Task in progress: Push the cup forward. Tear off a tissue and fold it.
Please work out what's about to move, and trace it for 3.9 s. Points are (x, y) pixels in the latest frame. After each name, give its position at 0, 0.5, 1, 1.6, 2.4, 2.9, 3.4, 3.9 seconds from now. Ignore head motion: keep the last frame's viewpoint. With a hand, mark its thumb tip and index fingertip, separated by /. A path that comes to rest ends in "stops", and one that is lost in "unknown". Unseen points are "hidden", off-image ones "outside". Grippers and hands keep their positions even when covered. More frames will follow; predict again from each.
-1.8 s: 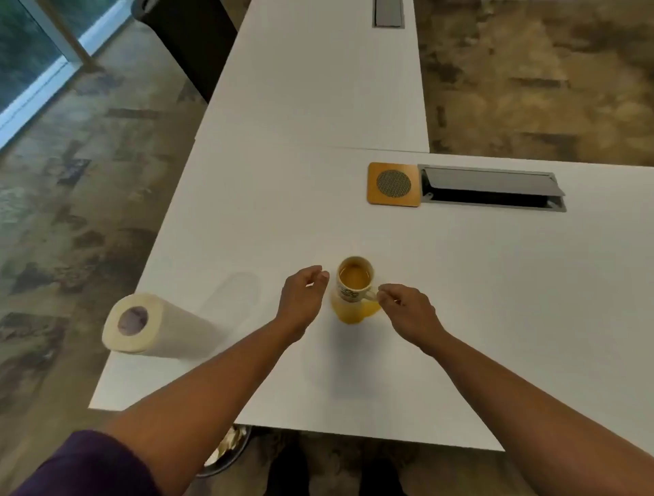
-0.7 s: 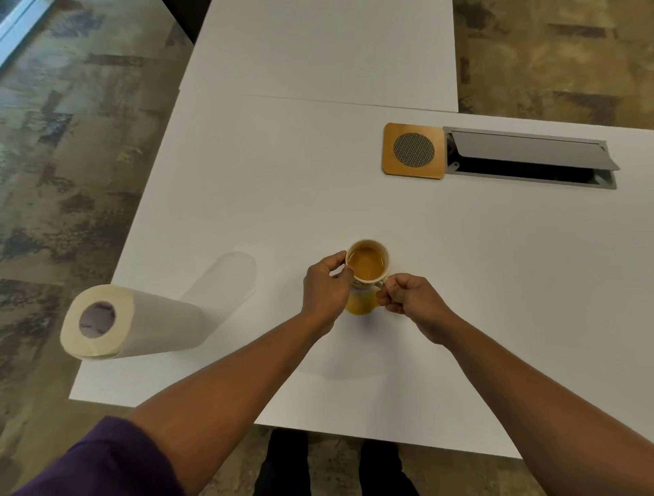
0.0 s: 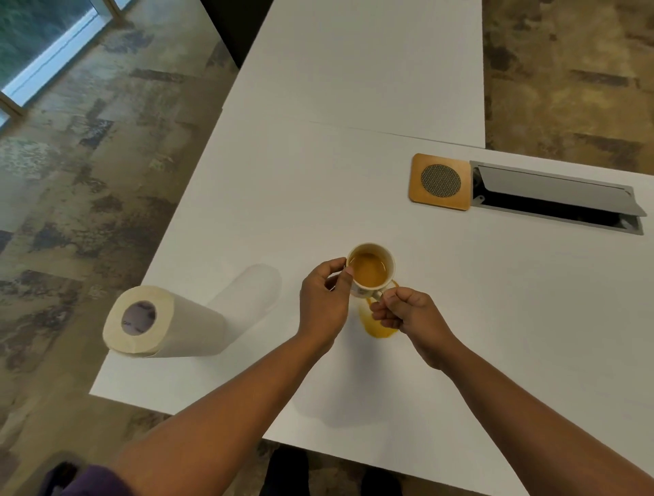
cream mug with lettering: (370, 271) (302, 230) (279, 208) (274, 207) stops
left hand: (348, 267)/(346, 260) (282, 249)/(283, 227) (253, 218)/(261, 206) (250, 211)/(261, 198) (254, 249)/(250, 226) (163, 302)/(164, 274) (163, 303)/(157, 279) (151, 297)/(143, 275)
right hand: (387, 294)/(375, 303) (310, 253)/(297, 261) (280, 233)/(267, 241) (273, 230)/(260, 236) (267, 259)/(256, 261) (200, 336)/(190, 302) (150, 390)/(173, 346) (186, 350)/(189, 356)

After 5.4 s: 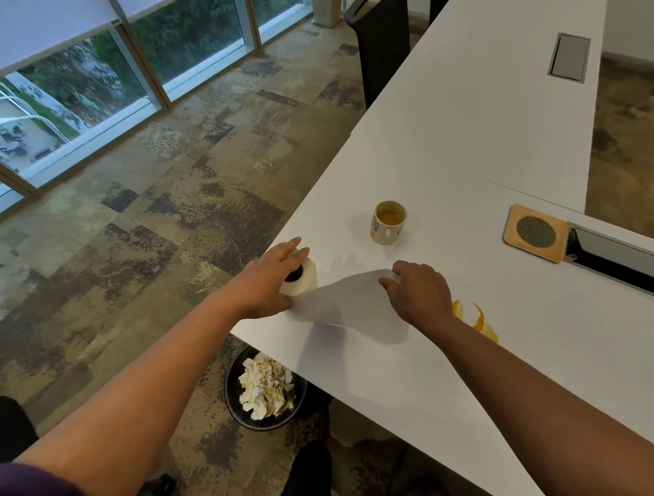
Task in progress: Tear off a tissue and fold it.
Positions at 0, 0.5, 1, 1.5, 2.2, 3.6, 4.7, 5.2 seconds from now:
paper towel roll: (298, 280) (298, 282) (301, 297) (311, 329) (322, 311) (311, 301) (297, 271) (297, 271)
white paper towel sheet: (349, 297) (362, 308) (372, 313) (382, 324) (390, 317) (397, 301) (405, 306) (435, 320)
left hand: (296, 308)/(305, 247) (307, 307)/(308, 253) (312, 292)/(313, 258) (317, 279)/(328, 266) (309, 244)/(322, 248) (298, 242)/(297, 246) (321, 269)/(289, 230) (434, 302)/(392, 273)
right hand: (385, 276)/(397, 282) (396, 308)/(400, 305) (402, 284)/(402, 276) (409, 265)/(401, 269) (416, 267)/(410, 270) (427, 304)/(422, 298) (433, 299)/(430, 294) (453, 304)/(437, 299)

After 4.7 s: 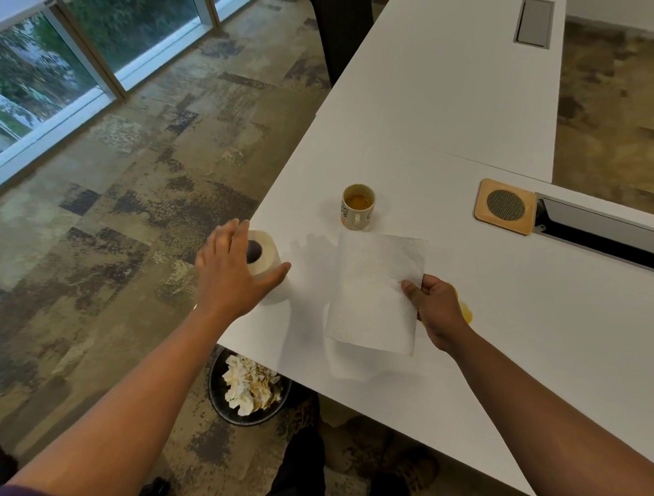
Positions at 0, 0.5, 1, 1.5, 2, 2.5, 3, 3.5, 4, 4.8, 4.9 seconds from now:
white paper towel sheet: (376, 292) (404, 307) (407, 312) (416, 314) (416, 313) (416, 314) (419, 316) (426, 316) (432, 315) (454, 306) (456, 308)
left hand: (284, 264)/(248, 225) (397, 290)/(360, 261) (415, 284)/(408, 269) (420, 287)/(416, 272) (416, 290)/(415, 276) (414, 283)/(413, 277) (392, 266)/(400, 256) (404, 278)/(410, 267) (408, 296)/(418, 285) (421, 353)/(433, 296) (421, 355)/(435, 296)
right hand: (404, 283)/(400, 279) (420, 289)/(405, 284) (417, 295)/(425, 287) (431, 289)/(458, 313) (432, 290)/(455, 308) (434, 298)/(435, 316) (438, 302)/(440, 322) (444, 301)/(446, 321) (452, 302)/(454, 321) (472, 296)/(476, 313) (473, 298)/(477, 314)

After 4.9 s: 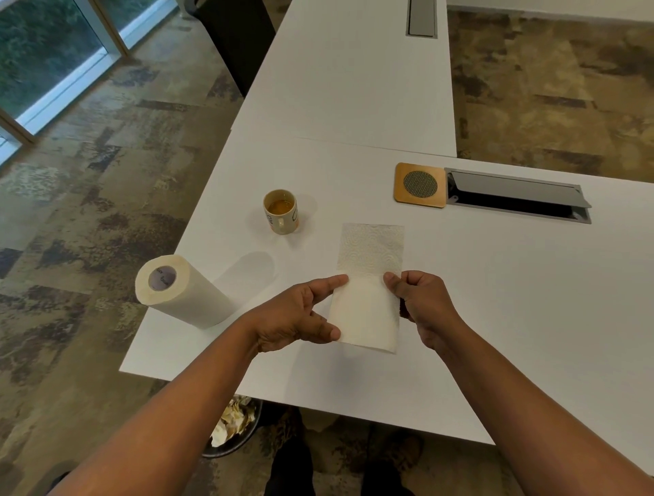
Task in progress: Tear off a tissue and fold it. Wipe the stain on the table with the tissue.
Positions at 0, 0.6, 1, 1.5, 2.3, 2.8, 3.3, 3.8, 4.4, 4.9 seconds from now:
white paper towel sheet: (368, 287) (378, 318) (381, 333) (394, 323) (414, 290) (377, 269) (358, 284) (357, 298) (373, 305) (369, 294)
left hand: (337, 339)/(348, 281) (352, 324)/(345, 318) (348, 327)/(348, 325) (364, 317)/(363, 319) (361, 307)/(357, 311) (323, 282)/(325, 285) (320, 276)/(324, 276) (347, 291)/(353, 283) (362, 306)/(357, 279) (352, 311)/(358, 286)
right hand: (384, 275)/(390, 289) (394, 319)/(396, 313) (418, 330)/(418, 326) (407, 319)/(431, 310) (386, 302)/(413, 291) (369, 291)/(373, 267) (363, 313)/(355, 284) (361, 330)/(361, 304) (363, 334)/(383, 313) (358, 323)/(356, 300)

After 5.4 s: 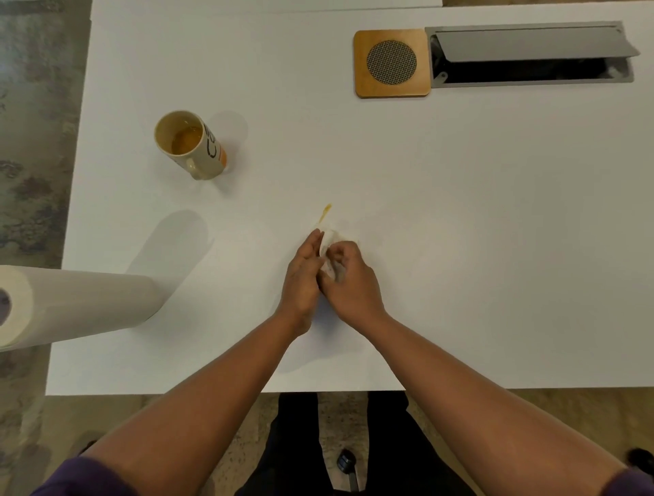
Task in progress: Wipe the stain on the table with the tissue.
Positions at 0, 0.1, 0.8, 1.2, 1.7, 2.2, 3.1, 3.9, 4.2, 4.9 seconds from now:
white paper towel sheet: (330, 254) (330, 253) (366, 214) (361, 182) (327, 207) (339, 273) (388, 235) (402, 227) (406, 224) (375, 194)
left hand: (320, 262)/(322, 233) (314, 256)/(317, 233) (267, 248)/(273, 229) (254, 247)/(257, 226) stops
right hand: (318, 270)/(328, 254) (314, 267)/(326, 258) (378, 236)/(375, 216) (386, 199)/(375, 181) (340, 221)/(317, 204) (357, 279)/(331, 275) (411, 254)/(403, 249) (408, 241)/(415, 238) (411, 219)/(412, 220) (386, 205)/(381, 205)

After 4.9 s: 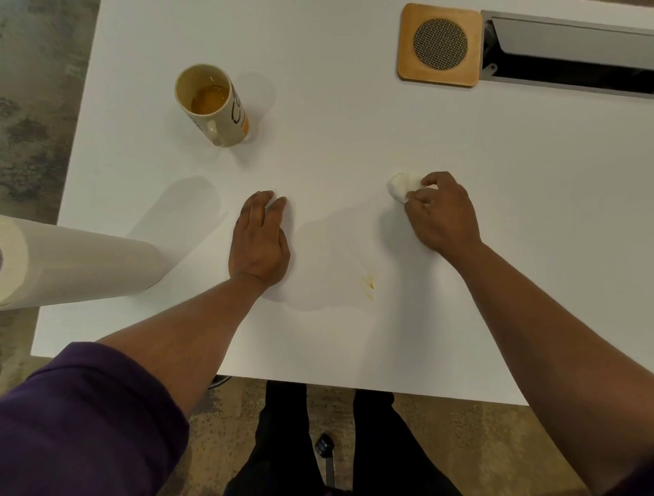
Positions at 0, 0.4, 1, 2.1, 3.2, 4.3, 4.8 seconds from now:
white paper towel sheet: (405, 187) (391, 209) (386, 256) (368, 284) (413, 190) hidden (390, 211)
right hand: (416, 200)/(409, 199) (410, 213)/(392, 199) (399, 273)/(392, 267) (376, 300)/(375, 290) (420, 192)/(415, 197) (455, 257)/(436, 247) (400, 211)/(391, 202)

